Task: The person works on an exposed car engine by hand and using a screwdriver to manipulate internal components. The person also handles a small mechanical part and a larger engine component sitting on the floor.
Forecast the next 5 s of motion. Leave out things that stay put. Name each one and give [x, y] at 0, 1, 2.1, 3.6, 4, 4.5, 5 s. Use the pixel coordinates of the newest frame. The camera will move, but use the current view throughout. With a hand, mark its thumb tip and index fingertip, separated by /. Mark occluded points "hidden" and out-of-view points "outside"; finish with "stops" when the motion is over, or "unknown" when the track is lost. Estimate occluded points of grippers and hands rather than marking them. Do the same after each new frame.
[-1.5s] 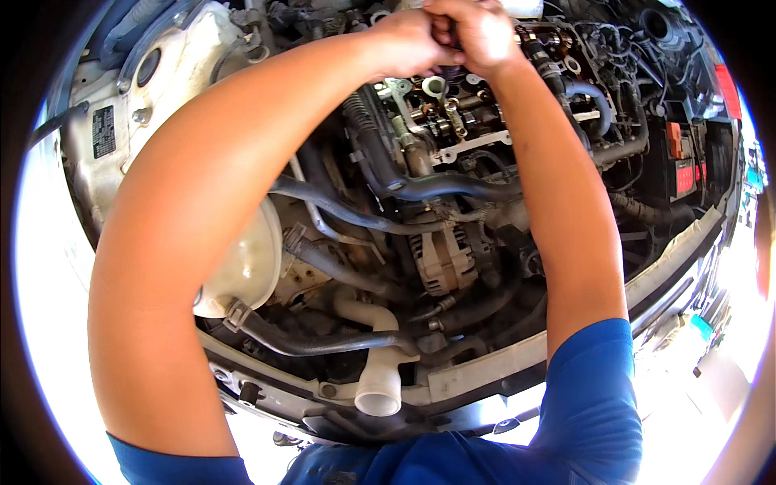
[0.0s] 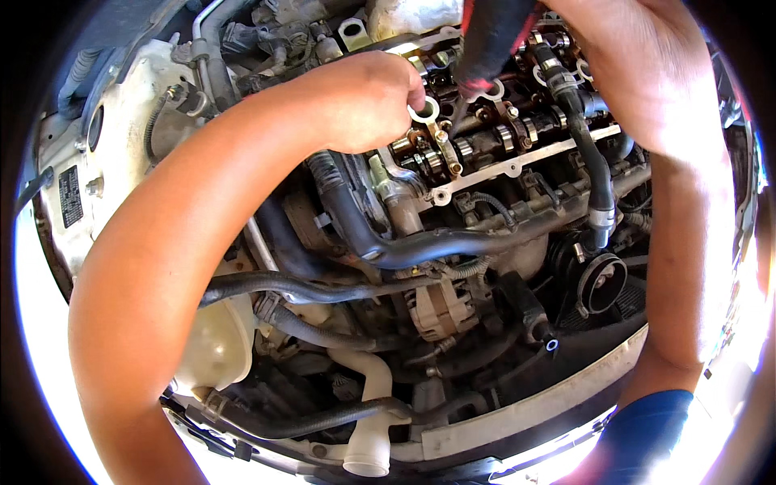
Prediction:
small red and black screwdriver: [487, 51] [575, 229] [471, 202] [475, 252] [468, 241] [470, 252] hidden
left hand: [403, 113]/[402, 106] [426, 128]/[428, 115] [407, 116]/[411, 107] [394, 135]/[400, 135] [386, 130]/[393, 127] [393, 127]/[403, 127] [583, 182]/[565, 226]
right hand: outside [576, 201]/[612, 165] [477, 210]/[490, 192] [482, 264]/[492, 250] [475, 256]/[492, 246] [476, 268]/[479, 246] [491, 258]/[484, 247]

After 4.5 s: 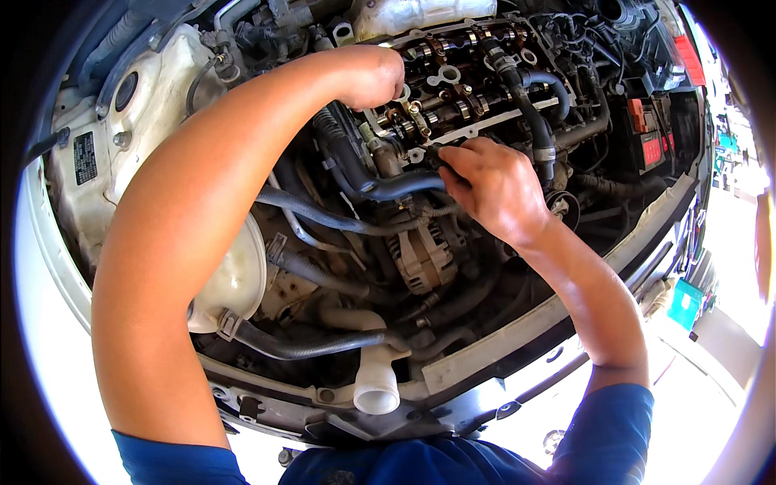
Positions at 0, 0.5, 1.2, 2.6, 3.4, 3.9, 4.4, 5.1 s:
small red and black screwdriver: [444, 164] hidden hidden [388, 127] [454, 145] [451, 145] [442, 167] [446, 139]
left hand: [382, 93]/[387, 95] [493, 79]/[500, 123] [495, 170]/[505, 168] [480, 155]/[491, 152] [372, 106]/[396, 115] [370, 109]/[400, 116] [375, 120]/[394, 116] [371, 79]/[388, 90]
right hand: [450, 175]/[449, 158] [460, 171]/[454, 170] [451, 194]/[449, 177] [461, 188]/[455, 163] [464, 156]/[469, 147] [472, 154]/[467, 144] [458, 173]/[457, 163] [456, 149]/[458, 140]

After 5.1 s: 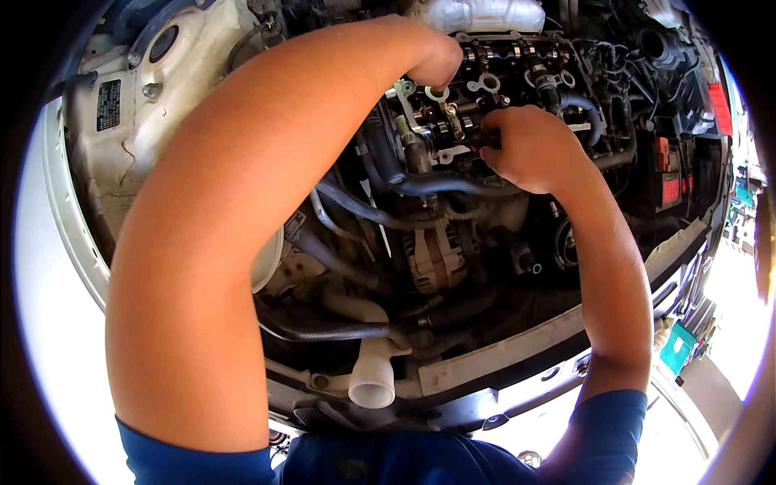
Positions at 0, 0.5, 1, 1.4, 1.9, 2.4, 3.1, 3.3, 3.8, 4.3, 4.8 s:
small red and black screwdriver: [486, 139] [480, 145] [494, 141] [496, 140] [508, 140] [505, 139] hidden hidden hidden hidden hidden
left hand: [421, 69]/[434, 83] [347, 10]/[368, 22] [283, 25]/[301, 27] [297, 42]/[318, 41] [364, 34]/[386, 35] [388, 43]/[403, 46] [511, 12]/[524, 0] [699, 206]/[688, 126] outside outside outside
right hand: [495, 151]/[497, 143] [487, 155]/[500, 146] [498, 147]/[502, 135] [501, 150]/[506, 130] [510, 158]/[509, 140] [512, 158]/[512, 143] [587, 179]/[590, 128] [652, 343]/[683, 283] outside [430, 484]/[434, 478] [402, 474]/[400, 470]

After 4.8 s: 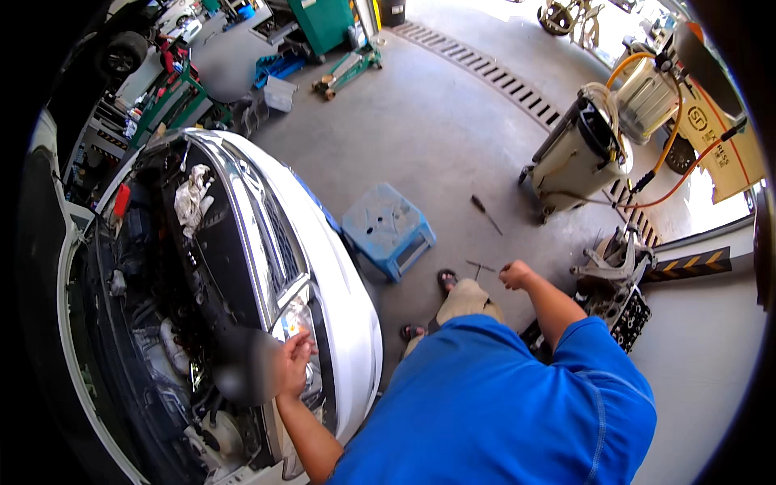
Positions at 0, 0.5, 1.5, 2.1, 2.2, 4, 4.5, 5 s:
small red and black screwdriver: hidden hidden hidden hidden hidden [180, 393] [193, 384] [194, 383]
long dark-handled screwdriver: [485, 212] [485, 212] [479, 188] [514, 245] [456, 243] hidden hidden [156, 371]
left hand: [307, 344]/[306, 332] [382, 268]/[382, 269] [423, 197]/[404, 189] [422, 266]/[419, 264] [382, 297]/[381, 289] [178, 395]/[179, 393] [192, 389]/[192, 385] [193, 384]/[191, 386]
right hand: [498, 276]/[498, 277] [525, 294]/[526, 298] [471, 184]/[473, 182] [485, 229]/[486, 224] [424, 227]/[427, 225] unknown

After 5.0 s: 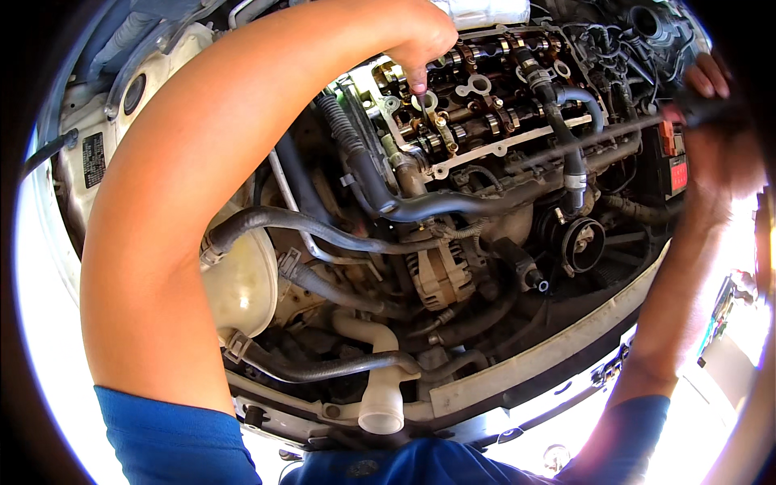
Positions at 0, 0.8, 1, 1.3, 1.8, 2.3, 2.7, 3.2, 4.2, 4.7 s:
small red and black screwdriver: [420, 89] [423, 95] [431, 99] [432, 100] [408, 94] [418, 94] [423, 95] [415, 101] [410, 105] [407, 107]
long dark-handled screwdriver: [649, 122] [573, 163] [580, 183] [583, 188] [548, 199] [533, 232] [518, 292] [548, 237] [494, 146] [454, 97]
left hand: [414, 87]/[405, 60] [421, 92]/[417, 64] [486, 78]/[530, 32] [461, 83]/[533, 12] [453, 84]/[482, 19] [459, 86]/[479, 40] [416, 98]/[428, 67] [408, 91]/[415, 66] [417, 98]/[436, 70] [452, 66]/[480, 22]

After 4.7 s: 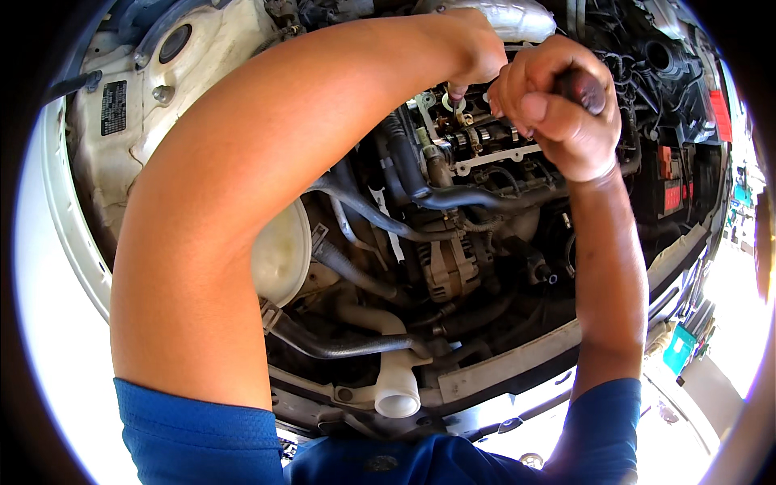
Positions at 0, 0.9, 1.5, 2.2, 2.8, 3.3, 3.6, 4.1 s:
small red and black screwdriver: [455, 101] [454, 93] [472, 93] [473, 96] [471, 92] [472, 94] hidden hidden
long dark-handled screwdriver: [548, 97] [581, 99] [603, 102] [591, 106] [593, 111] [593, 106] [596, 108] [591, 113]
left hand: [503, 72]/[530, 39] [475, 66]/[541, 52] [480, 93]/[489, 74] [470, 91]/[479, 67] [472, 88]/[478, 66] [472, 87]/[488, 71] unknown
right hand: [520, 113]/[532, 102] [577, 115]/[578, 99] [599, 116]/[597, 100] [565, 115]/[579, 101] [569, 124]/[583, 111] [566, 116]/[582, 104] [569, 121]/[584, 106] [555, 117]/[569, 110]

